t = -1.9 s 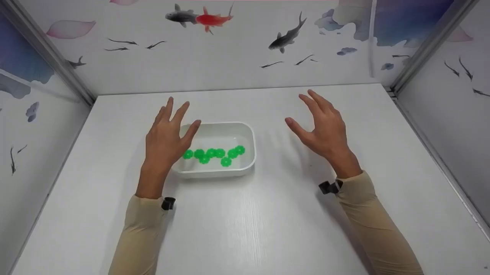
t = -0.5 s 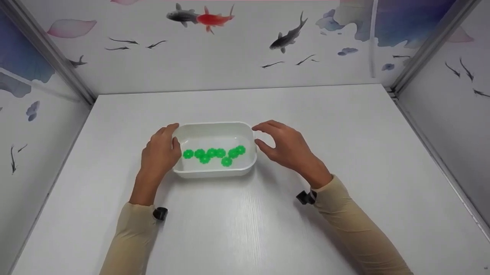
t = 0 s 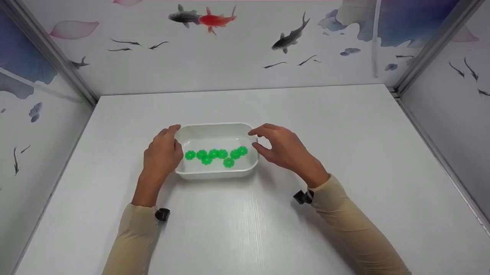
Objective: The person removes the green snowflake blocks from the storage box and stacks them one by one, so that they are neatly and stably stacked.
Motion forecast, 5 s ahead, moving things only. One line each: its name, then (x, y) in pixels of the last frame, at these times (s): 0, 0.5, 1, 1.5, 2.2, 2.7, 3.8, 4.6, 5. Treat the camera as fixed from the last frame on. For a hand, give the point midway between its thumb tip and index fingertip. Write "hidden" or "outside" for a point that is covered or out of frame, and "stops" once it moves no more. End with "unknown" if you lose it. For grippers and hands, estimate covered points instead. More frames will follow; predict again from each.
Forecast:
right hand: (255, 142) (242, 150) (236, 153) (237, 157) (236, 159) stops

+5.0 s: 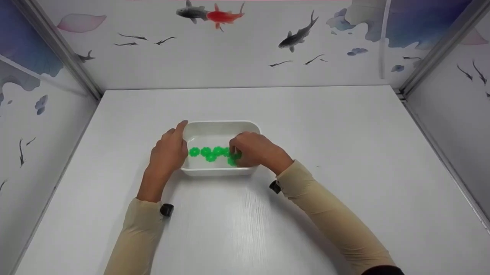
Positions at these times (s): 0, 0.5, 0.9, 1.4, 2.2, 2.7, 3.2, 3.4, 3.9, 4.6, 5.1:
green snowflake block: (237, 155) (237, 154) (240, 149) (241, 147) (270, 135) (281, 142) (281, 146) stops
right hand: (239, 158) (239, 157) (238, 153) (242, 152) (269, 141) (279, 147) (280, 150) stops

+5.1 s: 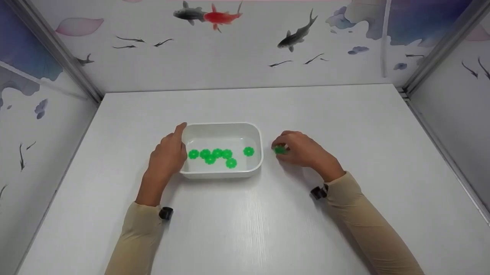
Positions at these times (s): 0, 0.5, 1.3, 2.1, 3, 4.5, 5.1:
right hand: (279, 152) (276, 145) (268, 140) (252, 143) (235, 151) (228, 155) (230, 155)

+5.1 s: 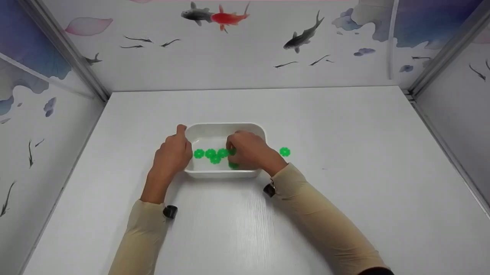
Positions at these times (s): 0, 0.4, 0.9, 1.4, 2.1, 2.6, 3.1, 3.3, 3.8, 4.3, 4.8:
green snowflake block: (232, 152) (233, 151) (232, 149) (236, 147) (250, 148) (268, 141) (281, 137) (285, 143) (288, 148) stops
right hand: (235, 155) (234, 153) (232, 153) (235, 152) (251, 153) (268, 145) (281, 142) (284, 147) (287, 151) stops

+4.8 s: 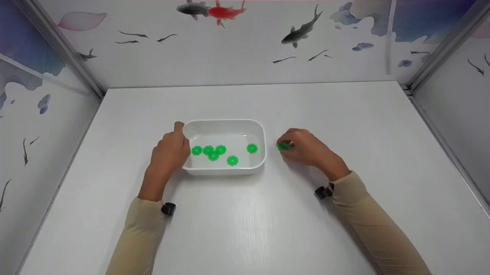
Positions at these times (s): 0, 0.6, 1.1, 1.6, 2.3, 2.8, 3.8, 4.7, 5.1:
right hand: (283, 150) (283, 150) (282, 146) (283, 140) (279, 136) (272, 138) (253, 144) (247, 150) (248, 148)

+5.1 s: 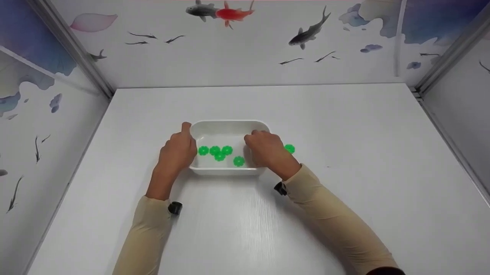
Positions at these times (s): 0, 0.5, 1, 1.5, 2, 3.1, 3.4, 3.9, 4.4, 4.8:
green snowflake block: (256, 150) (253, 151) (251, 152) (249, 149) (248, 142) (261, 139) (268, 137) (280, 138) (287, 139) (291, 143)
right hand: (255, 149) (255, 148) (253, 152) (250, 152) (247, 147) (261, 144) (266, 142) (279, 143) (287, 144) (291, 147)

